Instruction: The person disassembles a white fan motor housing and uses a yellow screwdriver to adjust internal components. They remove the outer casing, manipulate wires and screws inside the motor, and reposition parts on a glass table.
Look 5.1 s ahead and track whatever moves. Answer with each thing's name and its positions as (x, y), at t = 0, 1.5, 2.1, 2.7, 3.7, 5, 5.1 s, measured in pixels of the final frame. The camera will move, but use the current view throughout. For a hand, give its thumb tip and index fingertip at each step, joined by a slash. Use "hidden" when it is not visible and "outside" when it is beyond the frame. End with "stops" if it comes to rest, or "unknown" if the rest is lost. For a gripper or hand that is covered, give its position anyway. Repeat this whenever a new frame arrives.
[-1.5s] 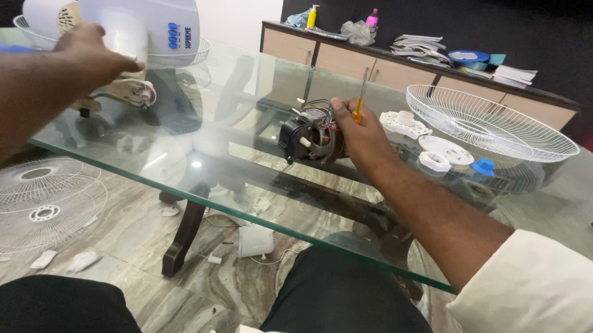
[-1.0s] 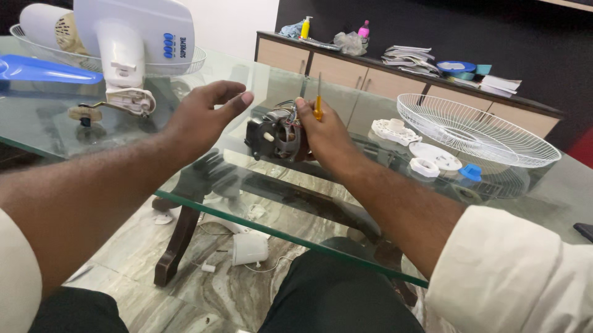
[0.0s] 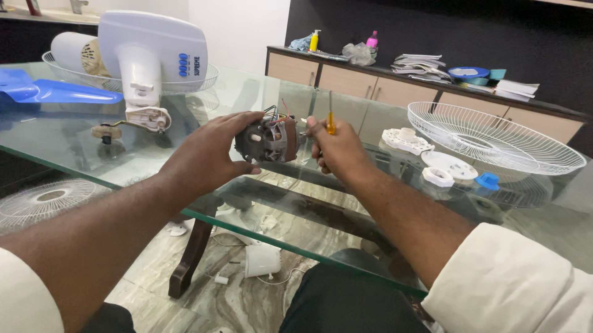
dark metal fan motor with wires: (267, 140) (257, 134) stops
yellow screwdriver: (331, 120) (282, 131) (281, 135) (284, 134) (286, 133) (281, 128) (281, 129)
left hand: (260, 173)/(262, 112) (252, 164)/(245, 108) (252, 164)/(244, 107) (252, 163)/(245, 108) (245, 159)/(242, 111) stops
right hand: (311, 119)/(310, 137) (287, 139)/(289, 134) (286, 141)/(286, 136) (289, 141)/(289, 135) (294, 140)/(288, 130) (288, 128)/(284, 125) (286, 126)/(281, 125)

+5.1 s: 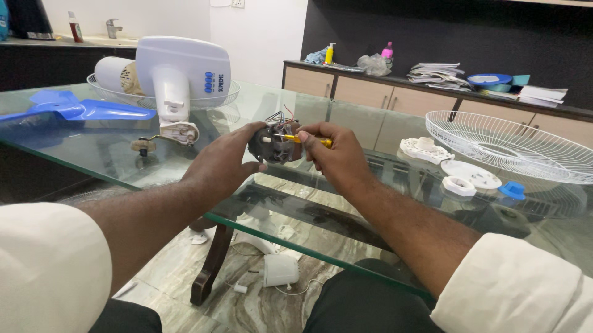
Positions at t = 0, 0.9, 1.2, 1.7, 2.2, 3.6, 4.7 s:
right hand: (301, 136)/(297, 135) (299, 135)/(296, 137) (299, 132)/(301, 143) (302, 126)/(302, 153) (299, 128)/(300, 150) (303, 132)/(308, 153) (300, 129)/(313, 147)

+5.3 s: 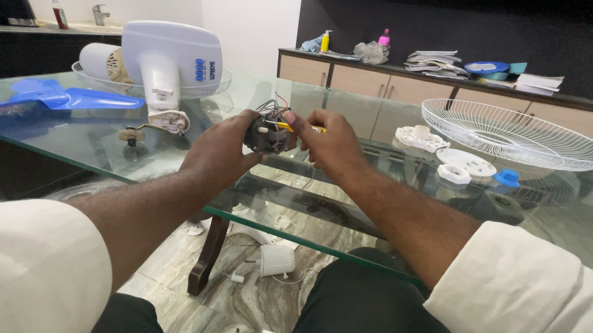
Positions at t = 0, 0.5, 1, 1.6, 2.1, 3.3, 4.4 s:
right hand: (291, 119)/(302, 139) (290, 122)/(300, 132) (289, 120)/(302, 128) (301, 104)/(301, 131) (297, 109)/(300, 133) (286, 126)/(296, 123) (296, 117)/(299, 129)

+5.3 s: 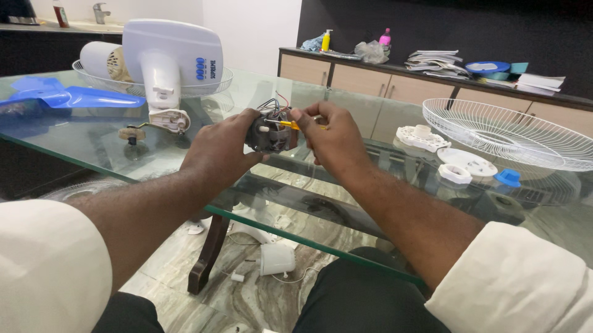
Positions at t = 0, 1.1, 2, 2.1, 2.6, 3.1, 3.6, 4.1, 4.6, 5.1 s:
right hand: (296, 116)/(302, 122) (293, 117)/(296, 123) (290, 118)/(299, 121) (300, 109)/(301, 126) (296, 119)/(303, 131) (296, 113)/(299, 125) (288, 121)/(290, 120) (294, 131)/(300, 123) (289, 137)/(297, 126) (288, 136)/(295, 131)

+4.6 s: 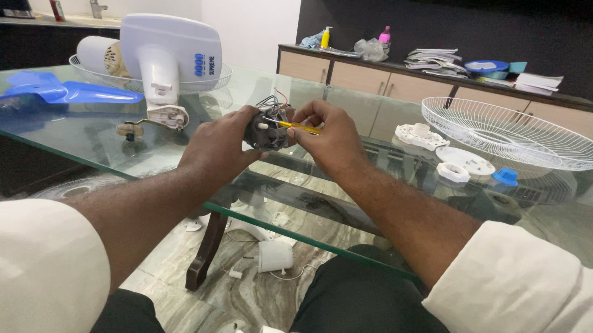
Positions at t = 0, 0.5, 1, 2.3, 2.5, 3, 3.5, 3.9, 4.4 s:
yellow screwdriver: (290, 125) (290, 127) (291, 125) (280, 100) (283, 107) (277, 107) (274, 109) (302, 98) (384, 123)
right hand: (289, 134)/(296, 123) (288, 133)/(294, 128) (290, 131)/(297, 124) (267, 112)/(274, 113) (272, 120)/(276, 117) (267, 119)/(272, 114) (269, 119)/(274, 113) (294, 111)/(298, 108) (379, 138)/(385, 135)

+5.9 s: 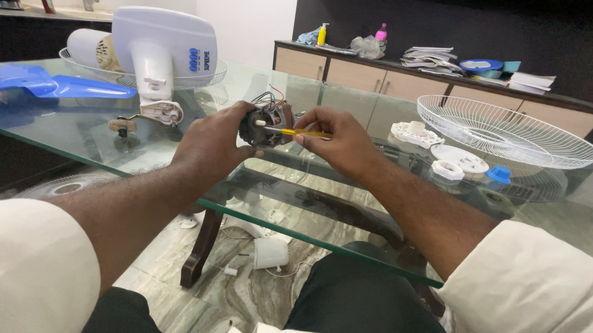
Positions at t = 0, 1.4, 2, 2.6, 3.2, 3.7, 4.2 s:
yellow screwdriver: (295, 132) (285, 143) stops
left hand: (259, 154)/(248, 112) (263, 159)/(253, 100) (260, 157)/(252, 102) stops
right hand: (294, 141)/(296, 133) (289, 145)/(292, 145) (288, 137)/(289, 149) (282, 148)/(293, 153) (285, 137)/(295, 151) (283, 145)/(290, 145) (283, 144)/(296, 156)

